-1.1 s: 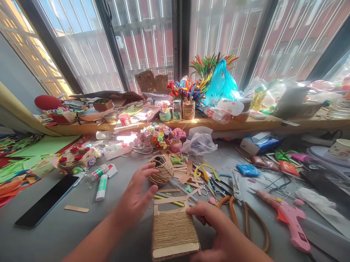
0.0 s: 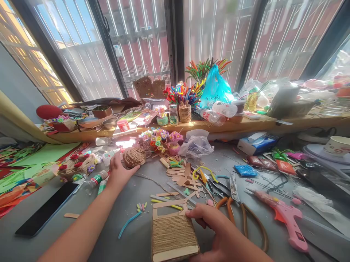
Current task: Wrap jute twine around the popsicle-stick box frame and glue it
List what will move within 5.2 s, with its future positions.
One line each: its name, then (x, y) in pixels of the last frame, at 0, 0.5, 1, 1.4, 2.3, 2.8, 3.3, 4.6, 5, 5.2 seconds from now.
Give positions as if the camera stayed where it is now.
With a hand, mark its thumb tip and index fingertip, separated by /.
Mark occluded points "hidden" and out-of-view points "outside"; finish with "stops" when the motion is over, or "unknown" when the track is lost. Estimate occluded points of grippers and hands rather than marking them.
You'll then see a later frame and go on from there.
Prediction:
ball of jute twine: (134, 158) (139, 159) (104, 185) (112, 181) (129, 174) (147, 177) (137, 154) (142, 162) stops
left hand: (136, 164)/(125, 152) (133, 165)/(131, 164) (112, 122)/(113, 119) (112, 183)/(111, 191) (127, 128)/(126, 126) (140, 193)/(146, 169) (131, 162)/(129, 158) (85, 131)/(82, 129) (115, 155)/(110, 151) (137, 158)/(134, 155)

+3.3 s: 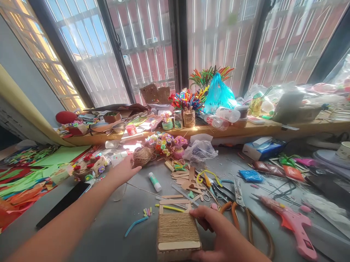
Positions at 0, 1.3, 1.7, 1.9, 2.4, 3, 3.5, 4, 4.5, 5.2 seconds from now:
ball of jute twine: (144, 156) (149, 164) (149, 164) (149, 164) (149, 164) (149, 164) (157, 167) (143, 160) (147, 160) (147, 160)
left hand: (138, 164)/(136, 160) (101, 134)/(98, 132) (124, 156)/(120, 153) (144, 160)/(141, 157) (122, 133)/(120, 130) (130, 158)/(129, 154) (159, 160)/(158, 155) (143, 163)/(141, 163) (146, 176)/(144, 175) (123, 163)/(122, 161)

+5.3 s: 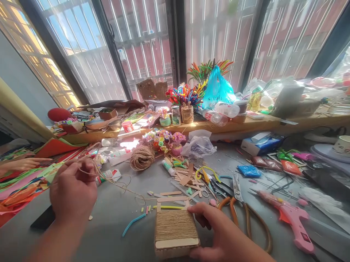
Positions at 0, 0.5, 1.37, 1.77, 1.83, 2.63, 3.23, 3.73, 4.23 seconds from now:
twine-wrapped popsicle-stick box frame: (176, 228) (176, 227) (176, 227) (176, 227) (175, 226) (176, 226) (176, 228) (181, 227) (182, 233)
right hand: (192, 260)/(186, 214) (191, 260)/(186, 215) (191, 260)/(186, 215) (191, 260)/(185, 214) (190, 260)/(185, 214) (191, 261)/(185, 214) (190, 261)/(186, 215) outside/(185, 214) (199, 217)/(191, 220)

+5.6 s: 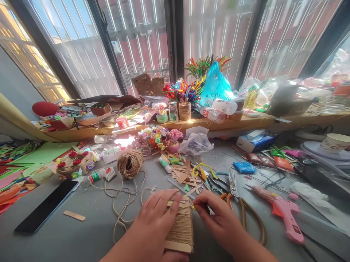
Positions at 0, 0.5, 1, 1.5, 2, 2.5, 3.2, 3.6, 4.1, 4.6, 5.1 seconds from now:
twine-wrapped popsicle-stick box frame: (178, 227) (177, 227) (176, 227) (176, 226) (176, 219) (177, 222) (182, 223) (182, 224) (179, 225) (181, 225) (170, 230)
left hand: (184, 261)/(183, 196) (182, 260)/(179, 206) (178, 260)/(173, 213) (179, 261)/(174, 214) (173, 246)/(163, 194) (169, 252)/(157, 193) outside/(181, 210) outside/(180, 212) (183, 260)/(181, 194) (180, 257)/(162, 196) (170, 261)/(158, 189)
right hand: (196, 206)/(193, 211) (198, 212)/(196, 216) (197, 215)/(197, 220) (191, 212)/(193, 219) (197, 206)/(192, 210) (197, 206)/(192, 209) (199, 209)/(194, 213) (198, 210)/(194, 213) (195, 209)/(190, 214) (198, 207)/(193, 211) (194, 213)/(188, 219)

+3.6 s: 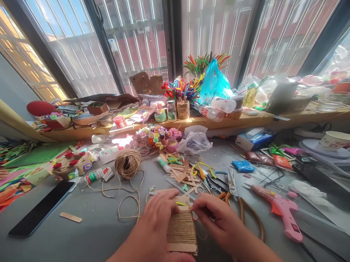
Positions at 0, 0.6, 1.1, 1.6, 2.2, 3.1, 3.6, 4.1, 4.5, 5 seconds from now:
twine-wrapped popsicle-stick box frame: (180, 226) (177, 226) (179, 226) (167, 231) (175, 231) (171, 229) (174, 227) (171, 226) (172, 218) (174, 219)
left hand: outside/(178, 213) (182, 261)/(179, 195) (178, 259)/(160, 196) outside/(155, 189) outside/(172, 218) unknown
right hand: (197, 211)/(192, 214) (193, 210)/(188, 215) (196, 207)/(191, 212) (193, 214)/(186, 219) (192, 215)/(187, 222) (198, 211)/(192, 213) (198, 211)/(194, 215) (197, 226)/(189, 210) (188, 250)/(188, 200) (190, 251)/(186, 205)

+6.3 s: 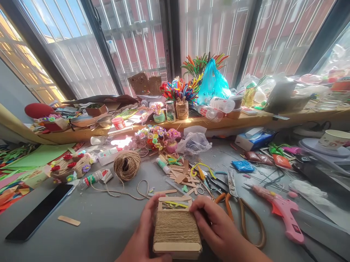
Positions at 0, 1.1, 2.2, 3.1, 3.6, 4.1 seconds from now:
twine-wrapped popsicle-stick box frame: (177, 228) (178, 229) (154, 232) (163, 230) (170, 232) (170, 229)
left hand: (166, 261)/(159, 196) outside/(177, 196) outside/(146, 197) outside/(153, 200) outside/(178, 211) outside/(177, 211)
right hand: (195, 213)/(190, 216) (195, 214)/(190, 217) (198, 208)/(195, 211) (190, 217)/(178, 214) (192, 219)/(176, 216) (193, 217)/(181, 219)

